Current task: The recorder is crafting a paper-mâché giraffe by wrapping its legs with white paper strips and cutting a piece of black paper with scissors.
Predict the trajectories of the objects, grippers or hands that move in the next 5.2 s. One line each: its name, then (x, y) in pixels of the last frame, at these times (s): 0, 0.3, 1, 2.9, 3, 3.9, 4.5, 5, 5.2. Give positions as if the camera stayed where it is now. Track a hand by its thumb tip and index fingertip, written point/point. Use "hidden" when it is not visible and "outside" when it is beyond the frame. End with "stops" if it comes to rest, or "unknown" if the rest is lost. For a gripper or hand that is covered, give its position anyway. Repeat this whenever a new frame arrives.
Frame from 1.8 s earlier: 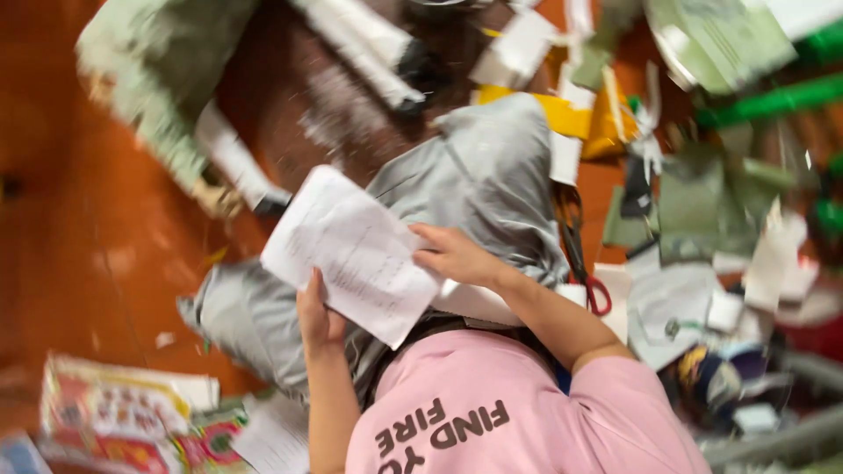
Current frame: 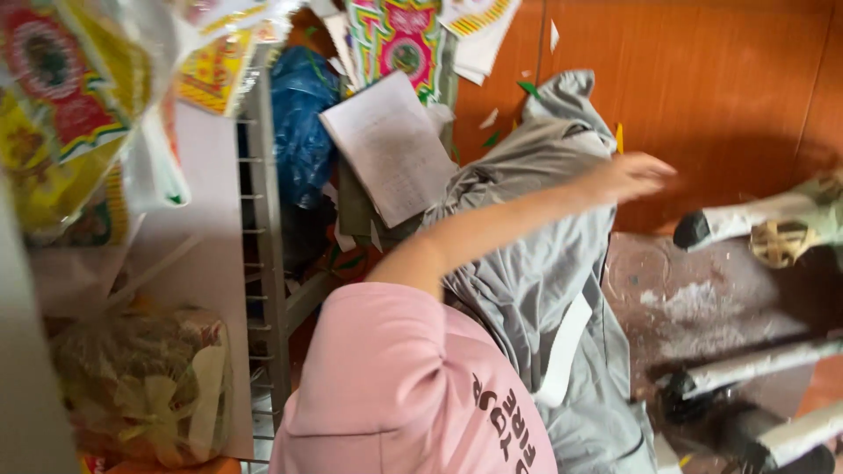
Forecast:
large black paper sheet: hidden hidden hidden hidden hidden (723, 137) (698, 194) (675, 241) (692, 280)
left hand: (654, 185)/(672, 169) (407, 22)/(407, 25) outside outside outside (649, 104)/(680, 57) (655, 173)/(685, 142) (643, 232)/(660, 229) (652, 221)/(638, 253)

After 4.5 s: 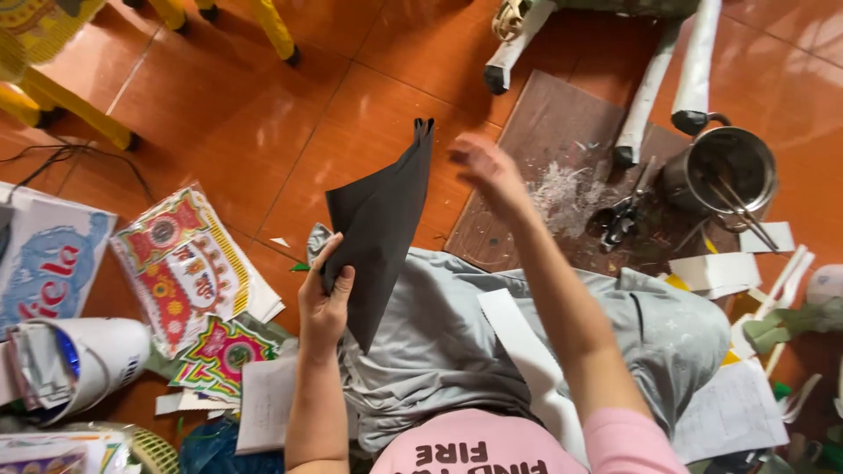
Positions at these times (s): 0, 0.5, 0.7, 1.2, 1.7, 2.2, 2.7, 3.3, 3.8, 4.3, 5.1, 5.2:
large black paper sheet: (379, 237) (409, 263) (439, 266) (412, 250) (433, 194) (457, 165) (460, 175) (470, 180) (474, 176) (481, 184) (429, 203) (429, 206)
left hand: (348, 267)/(335, 238) (367, 315)/(385, 284) (341, 330)/(398, 306) (225, 304)/(252, 257) (267, 183)/(286, 159) (452, 205)/(458, 196) (477, 212)/(476, 214) (501, 233)/(498, 237) (504, 242)/(500, 231) (473, 240)/(472, 236) (347, 295)/(341, 294) (347, 296)/(341, 295)
right hand: (482, 140)/(467, 131) (444, 221)/(439, 200) (462, 228)/(461, 203) (565, 222)/(565, 219) (582, 217)/(580, 206) (546, 224)/(523, 202) (529, 241)/(504, 219) (518, 225)/(529, 205) (520, 238)/(519, 229) (531, 246)/(533, 235) (450, 278)/(471, 240) (450, 280)/(469, 245)

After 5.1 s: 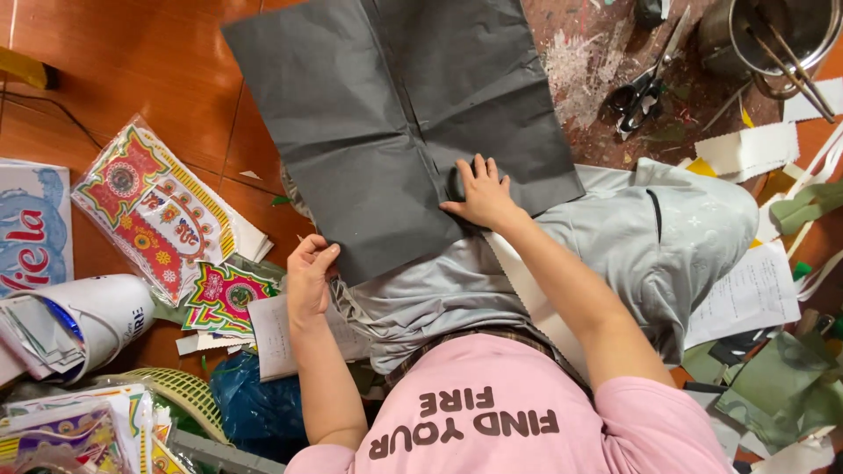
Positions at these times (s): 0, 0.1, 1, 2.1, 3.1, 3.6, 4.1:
large black paper sheet: (406, 125) (406, 128) (383, 148) (329, 153) (343, 192) outside (307, 93)
left hand: (334, 246)/(327, 245) (334, 246)/(327, 247) (317, 254)/(314, 250) (290, 284)/(291, 293) (146, 238)/(148, 256) (44, 172)/(32, 182) (262, 218)/(269, 234)
right hand: (444, 206)/(461, 159) (444, 208)/(460, 165) (445, 66)/(440, 70) unknown

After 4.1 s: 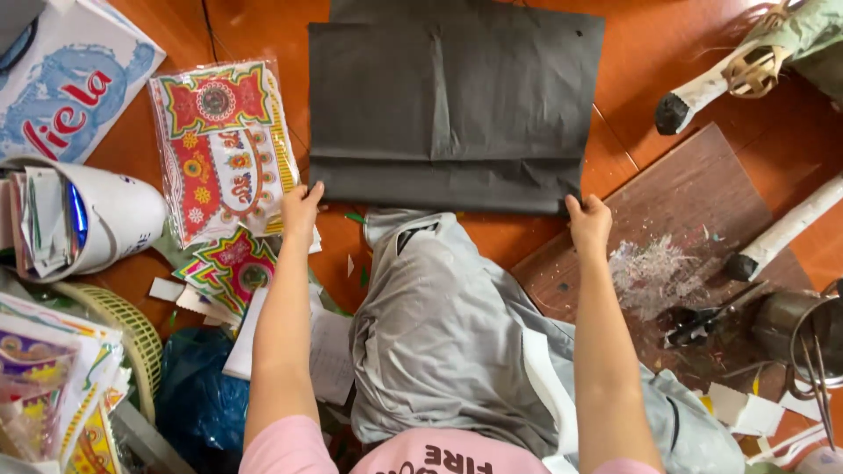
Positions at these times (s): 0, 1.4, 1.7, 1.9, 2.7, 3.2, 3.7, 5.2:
large black paper sheet: (450, 112) (452, 120) (449, 120) (444, 120) (445, 124) (451, 129) (446, 125) (459, 131)
left hand: (321, 180)/(317, 199) (326, 172)/(320, 190) (399, 160)/(387, 132) (424, 171)/(418, 140) (432, 175)/(432, 143) (426, 179)/(421, 143) (352, 155)/(347, 144) (332, 155)/(325, 168)
right hand: (569, 194)/(576, 207) (567, 158)/(574, 141) (564, 159)/(572, 139) (561, 155)/(569, 136) (562, 145)/(575, 125) (439, 174)/(446, 142) (560, 145)/(564, 139) (579, 169)/(582, 175)

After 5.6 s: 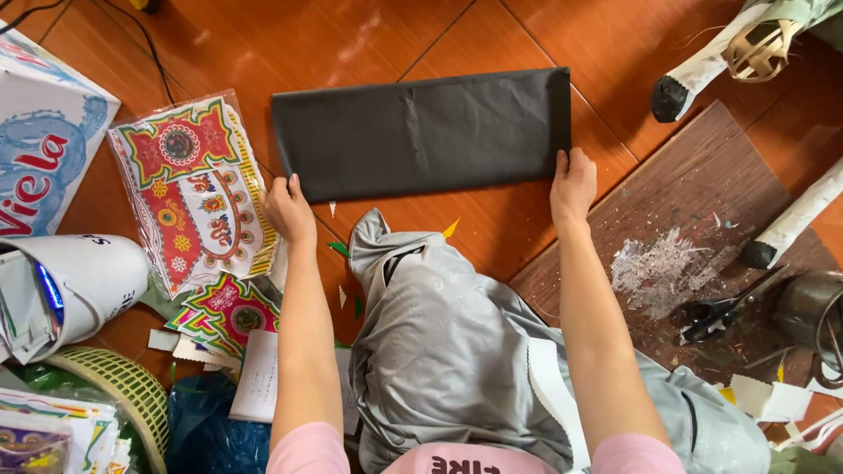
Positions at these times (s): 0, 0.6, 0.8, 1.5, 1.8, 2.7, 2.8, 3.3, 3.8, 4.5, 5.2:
large black paper sheet: (424, 134) (422, 140) (416, 140) (424, 150) (419, 172) (419, 143) (413, 122) stops
red-handled scissors: hidden hidden hidden hidden hidden hidden hidden outside outside outside (475, 244)
left hand: (292, 176)/(289, 190) (291, 174)/(281, 176) (350, 174)/(343, 158) (378, 172)/(362, 141) (342, 154)/(321, 122) (329, 236)/(309, 208) (368, 243)/(358, 220) (512, 256)/(512, 253) (487, 238)/(489, 232) (450, 188)/(451, 191) (434, 173)/(440, 177)
right hand: (558, 153)/(567, 164) (555, 150)/(569, 149) (552, 148)/(569, 138) (415, 171)/(413, 135) (505, 137)/(511, 99) (600, 303)/(632, 283) (650, 375)/(672, 362) outside outside outside (474, 243)/(466, 258)

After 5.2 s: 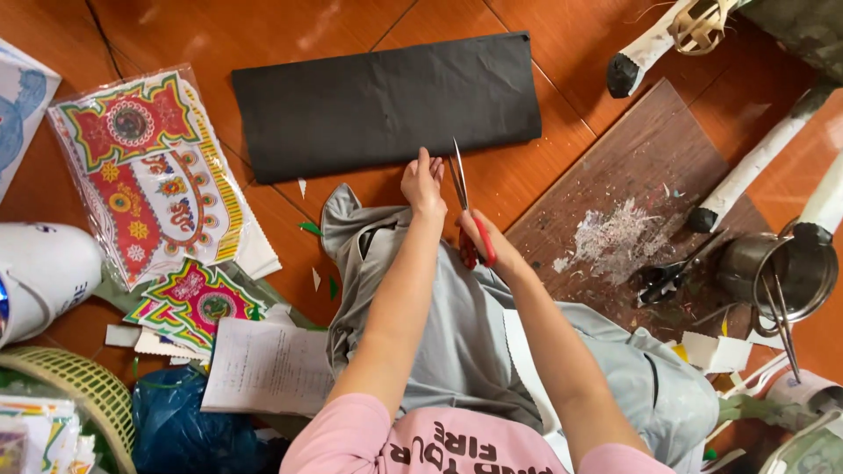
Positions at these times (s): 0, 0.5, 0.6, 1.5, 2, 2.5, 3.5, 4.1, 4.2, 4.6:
large black paper sheet: (387, 107) (399, 116) (399, 114) (403, 118) (403, 120) (415, 120) (433, 119) stops
red-handled scissors: (466, 211) (463, 177) (463, 176) (466, 140) (458, 121) (539, 107) (476, 182) (474, 164) (476, 161) (478, 143)
small black paper piece: hidden hidden hidden hidden hidden (498, 104) (507, 107) (509, 112) stops
left hand: (422, 151)/(427, 155) (432, 153)/(431, 158) (433, 153)/(431, 158) (437, 151)/(440, 157) (435, 149)/(438, 148) (407, 141)/(412, 143) (433, 148)/(435, 150) (435, 151)/(439, 166) (437, 150)/(440, 166) (437, 148)/(442, 150)
right hand: (465, 212)/(457, 228) (455, 184)/(456, 197) (453, 184)/(455, 196) (457, 140)/(451, 161) (446, 116)/(450, 141) (512, 134)/(515, 127) (467, 191)/(458, 203) (466, 166)/(458, 182) (464, 161)/(456, 179) (472, 139)/(462, 160)

